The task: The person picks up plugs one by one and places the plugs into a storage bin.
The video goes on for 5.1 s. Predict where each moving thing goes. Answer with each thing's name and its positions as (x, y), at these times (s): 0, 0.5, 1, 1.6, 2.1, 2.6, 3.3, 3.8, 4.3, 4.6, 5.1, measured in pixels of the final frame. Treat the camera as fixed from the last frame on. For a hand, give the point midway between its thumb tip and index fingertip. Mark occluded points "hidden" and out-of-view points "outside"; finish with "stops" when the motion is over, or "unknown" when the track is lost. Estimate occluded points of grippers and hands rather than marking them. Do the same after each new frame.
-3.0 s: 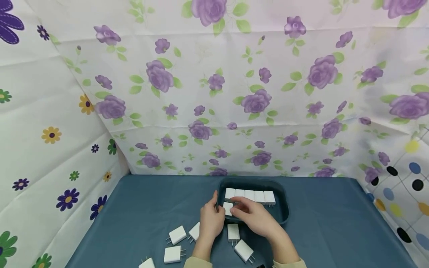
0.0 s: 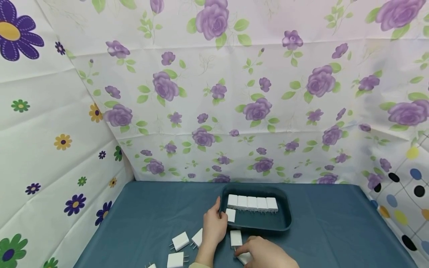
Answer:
white plug: (245, 258) (246, 258) (248, 260) (250, 253) (253, 239) (251, 219) (250, 208) (245, 212) (244, 215) stops
right hand: (236, 259) (237, 260) (241, 261) (244, 254) (243, 238) (245, 211) (244, 203) (240, 208) (238, 213) stops

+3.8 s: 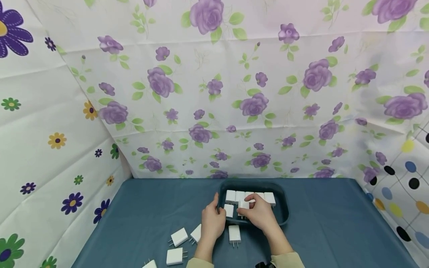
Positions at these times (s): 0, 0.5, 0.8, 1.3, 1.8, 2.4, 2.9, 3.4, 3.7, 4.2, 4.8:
right hand: (238, 203) (236, 209) (235, 209) (236, 209) (235, 209) (235, 209) (235, 208) (237, 201) (236, 200) (234, 202) (227, 220)

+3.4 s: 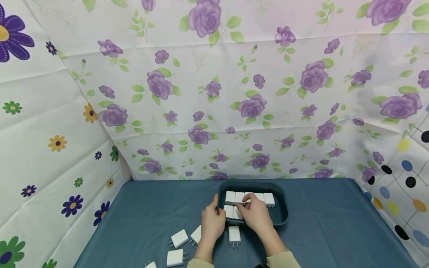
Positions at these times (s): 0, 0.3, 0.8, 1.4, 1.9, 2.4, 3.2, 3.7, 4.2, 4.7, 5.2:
white plug: (234, 234) (234, 234) (234, 234) (234, 234) (234, 234) (233, 235) (234, 243) (235, 244) (237, 241) (242, 228) (258, 207)
right hand: (236, 202) (236, 201) (234, 202) (227, 221) (231, 236) (228, 236) (228, 243) (230, 244) (230, 239) (237, 221) (252, 202)

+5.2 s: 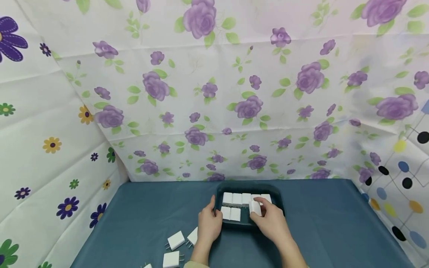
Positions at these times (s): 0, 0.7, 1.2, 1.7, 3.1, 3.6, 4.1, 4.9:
white plug: (255, 208) (250, 212) (250, 212) (250, 212) (248, 212) (248, 212) (246, 215) (246, 215)
right hand: (249, 204) (246, 207) (245, 207) (245, 207) (243, 209) (243, 208) (243, 210) (250, 199)

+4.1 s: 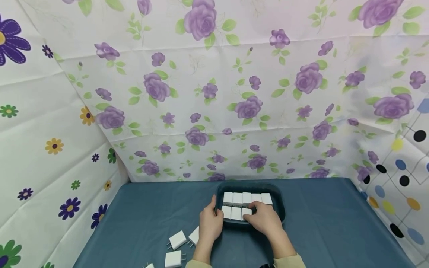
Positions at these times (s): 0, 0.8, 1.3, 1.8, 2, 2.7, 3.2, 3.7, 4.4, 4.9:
white plug: (195, 235) (195, 235) (195, 235) (195, 235) (195, 235) (199, 236) (200, 232) (201, 233) (201, 231) (200, 224)
left hand: (214, 199) (214, 200) (214, 199) (208, 196) (200, 197) (201, 214) (201, 223) (202, 231) (201, 231) (202, 222)
right hand: (243, 209) (251, 198) (276, 193) (279, 202) stops

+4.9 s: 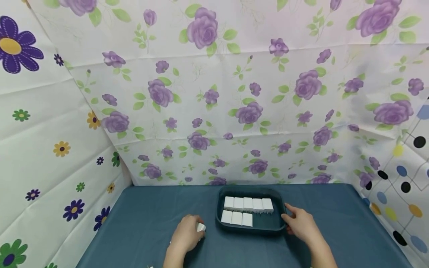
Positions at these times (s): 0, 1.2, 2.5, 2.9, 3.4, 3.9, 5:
white plug: (201, 228) (223, 215) (247, 212) (254, 211) (260, 216) stops
left hand: (203, 226) (226, 209) (249, 207) (255, 206) (260, 213) stops

